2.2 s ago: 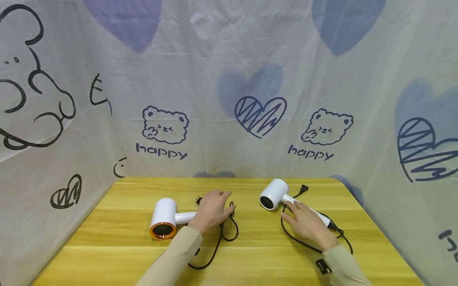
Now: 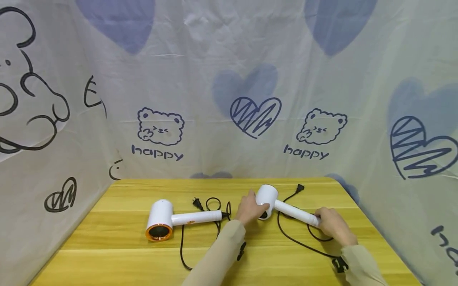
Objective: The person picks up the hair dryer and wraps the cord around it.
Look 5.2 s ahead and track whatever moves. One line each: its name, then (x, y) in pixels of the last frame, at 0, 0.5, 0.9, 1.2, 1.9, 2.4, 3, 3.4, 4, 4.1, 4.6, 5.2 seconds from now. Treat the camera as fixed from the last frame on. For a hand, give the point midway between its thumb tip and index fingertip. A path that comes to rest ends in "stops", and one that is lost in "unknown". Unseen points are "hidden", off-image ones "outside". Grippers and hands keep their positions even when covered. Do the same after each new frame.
white hair dryer with black cord: (280, 206) (270, 214) (270, 215) (270, 214) (270, 214) (258, 194) (241, 184) (237, 180) (236, 179) (235, 178) (243, 185) (242, 189)
left hand: (259, 198) (253, 208) (252, 205) (253, 205) (253, 201) (244, 185) (228, 177) (223, 175) (223, 175) (222, 175) (231, 180) (231, 182)
right hand: (309, 218) (301, 220) (300, 220) (300, 220) (298, 221) (292, 197) (296, 184) (292, 177) (292, 174) (291, 174) (284, 179) (279, 181)

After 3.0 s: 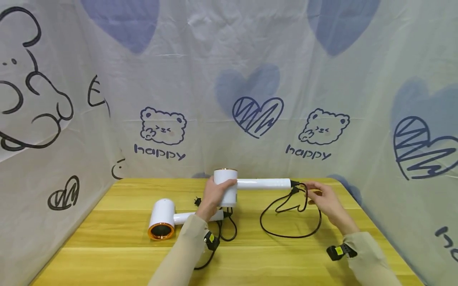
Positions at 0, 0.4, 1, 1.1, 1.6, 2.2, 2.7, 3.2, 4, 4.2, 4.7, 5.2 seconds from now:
white hair dryer with black cord: (243, 184) (239, 179) (238, 178) (238, 178) (246, 185) (245, 188) (243, 187) (242, 187) (242, 193) (244, 195) stops
left hand: (230, 176) (225, 175) (225, 175) (224, 174) (233, 179) (232, 182) (232, 180) (231, 181) (230, 184) (232, 184) (234, 185) (231, 188)
right hand: (299, 184) (294, 177) (294, 174) (293, 174) (286, 178) (281, 181) (280, 183) (279, 184) (278, 207) stops

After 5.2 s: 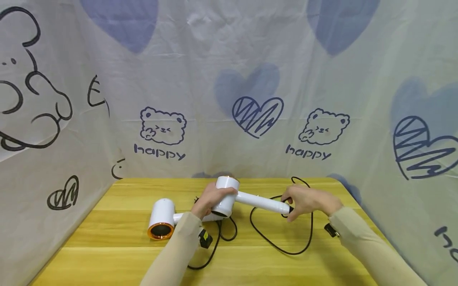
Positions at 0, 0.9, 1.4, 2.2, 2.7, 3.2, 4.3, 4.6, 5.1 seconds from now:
white hair dryer with black cord: (243, 198) (239, 193) (238, 183) (236, 181) (236, 185) (235, 191) (236, 180) (235, 180) (234, 175)
left hand: (230, 188) (227, 185) (225, 179) (224, 179) (225, 182) (225, 184) (221, 174) stops
right hand: (280, 209) (277, 199) (276, 178) (274, 176) (279, 184) (274, 193) (271, 177) (271, 173) (273, 172)

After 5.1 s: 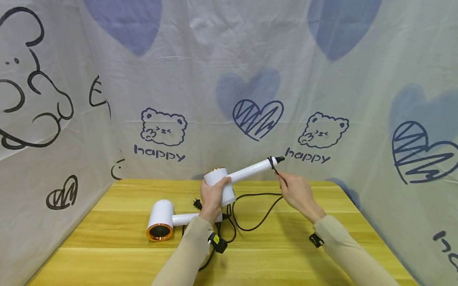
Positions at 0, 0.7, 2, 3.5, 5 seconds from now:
white hair dryer with black cord: (234, 177) (234, 178) (233, 179) (234, 194) (226, 181)
left hand: (220, 175) (223, 177) (224, 179) (222, 185) (211, 175)
right hand: (272, 174) (273, 180) (293, 181) (279, 169) (270, 191)

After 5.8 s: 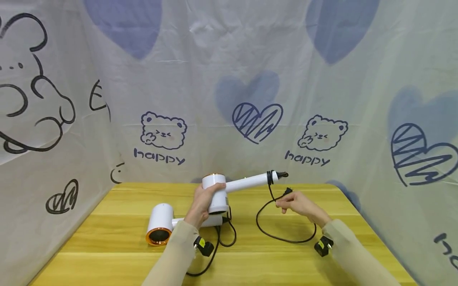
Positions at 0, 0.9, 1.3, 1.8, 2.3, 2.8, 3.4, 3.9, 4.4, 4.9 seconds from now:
white hair dryer with black cord: (231, 187) (241, 197) (241, 193) (236, 188) (232, 183) (225, 181) (235, 186) (233, 185) (238, 191) (243, 202)
left hand: (219, 181) (228, 187) (226, 184) (221, 179) (216, 176) (211, 178) (223, 181) (222, 183) (228, 187) (233, 193)
right hand: (273, 202) (279, 184) (275, 185) (273, 183) (273, 183) (278, 203) (279, 206) (278, 211) (284, 198) (288, 180)

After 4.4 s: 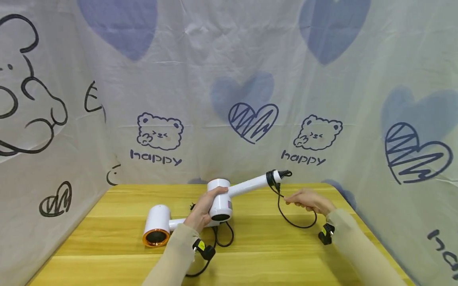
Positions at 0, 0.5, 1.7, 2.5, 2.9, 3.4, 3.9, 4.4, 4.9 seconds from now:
white hair dryer with black cord: (235, 191) (239, 201) (230, 184) (225, 180) (230, 182) (236, 187) (241, 195) (237, 198) (234, 196)
left hand: (224, 187) (230, 193) (214, 178) (213, 178) (218, 181) (227, 185) (233, 190) (226, 191) (222, 189)
right hand: (281, 198) (284, 179) (266, 184) (274, 199) (281, 203) (287, 195) unknown

